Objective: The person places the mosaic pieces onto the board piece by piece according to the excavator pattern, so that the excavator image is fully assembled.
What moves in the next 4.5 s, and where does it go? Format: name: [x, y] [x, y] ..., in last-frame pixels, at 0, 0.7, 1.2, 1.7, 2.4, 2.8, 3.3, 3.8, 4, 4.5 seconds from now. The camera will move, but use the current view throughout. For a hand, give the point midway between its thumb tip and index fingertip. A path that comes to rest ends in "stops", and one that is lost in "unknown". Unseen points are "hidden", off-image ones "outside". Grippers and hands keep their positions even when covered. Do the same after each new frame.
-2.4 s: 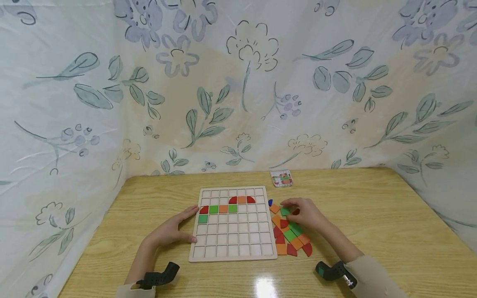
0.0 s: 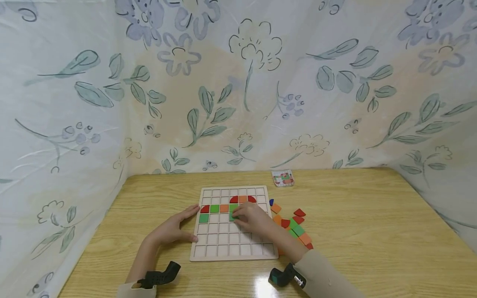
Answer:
red quarter-circle tile: [285, 223] [285, 223] [285, 223] [285, 223] [285, 223] [286, 223] [286, 224] [284, 224] [282, 220] [256, 211]
right hand: [234, 221] [233, 222] [248, 211] [278, 213] [283, 224] [282, 222] [285, 225] [284, 225] [283, 222] [258, 214]

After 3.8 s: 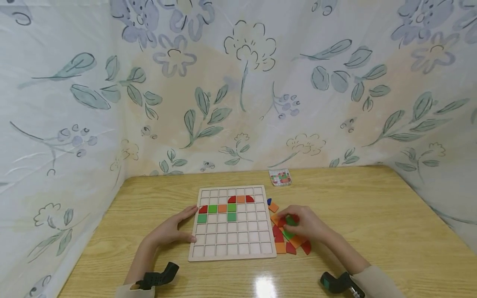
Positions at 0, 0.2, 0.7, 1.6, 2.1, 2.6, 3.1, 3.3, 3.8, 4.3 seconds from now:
red quarter-circle tile: [282, 223] [280, 219] [254, 210] [242, 208] stops
right hand: [282, 223] [280, 221] [255, 213] [242, 211] [242, 213] [241, 213] [247, 212] [256, 211] [288, 212] [294, 225]

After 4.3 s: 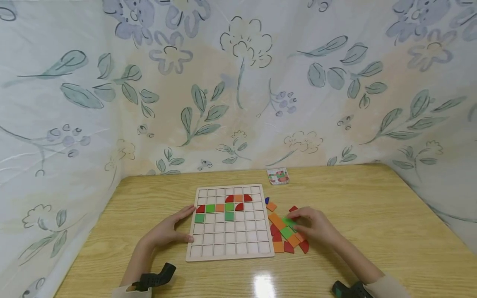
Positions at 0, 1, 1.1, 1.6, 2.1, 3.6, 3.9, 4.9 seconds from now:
green square tile: [295, 228] [301, 225] [301, 225] [300, 220] [279, 217] [238, 214] stops
right hand: [292, 224] [301, 227] [301, 228] [299, 221] [277, 218] [237, 217] [237, 218] [283, 217]

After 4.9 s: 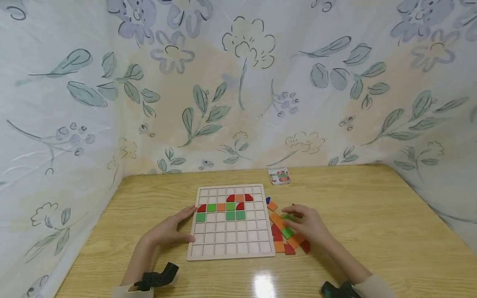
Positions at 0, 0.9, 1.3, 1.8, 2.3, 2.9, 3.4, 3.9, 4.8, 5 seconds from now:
lime green square tile: [288, 219] [288, 221] [289, 221] [290, 216] [280, 211] [253, 213] stops
right hand: [284, 219] [288, 223] [289, 222] [291, 217] [279, 212] [252, 216] [250, 218] [250, 222] [280, 224] [283, 231]

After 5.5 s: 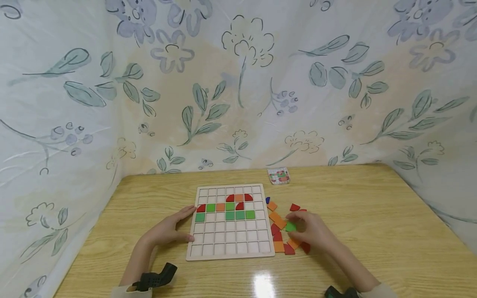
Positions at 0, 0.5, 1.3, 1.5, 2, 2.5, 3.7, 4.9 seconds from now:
lime green square tile: [291, 228] [292, 223] [278, 212] [270, 210] [250, 205] stops
right hand: [289, 228] [293, 224] [278, 215] [271, 212] [252, 209] [250, 209] [250, 211] [274, 198]

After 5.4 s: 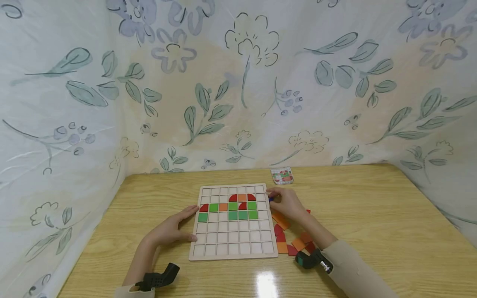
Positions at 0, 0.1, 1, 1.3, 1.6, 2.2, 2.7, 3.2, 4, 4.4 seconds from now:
small dark blue tile: [271, 199] [272, 200] [281, 201] [281, 201] [278, 198] [265, 201] [265, 202] [264, 203] stops
right hand: [270, 198] [270, 198] [280, 200] [282, 199] [278, 198] [264, 203] [264, 203] [263, 204] [264, 205] [269, 199]

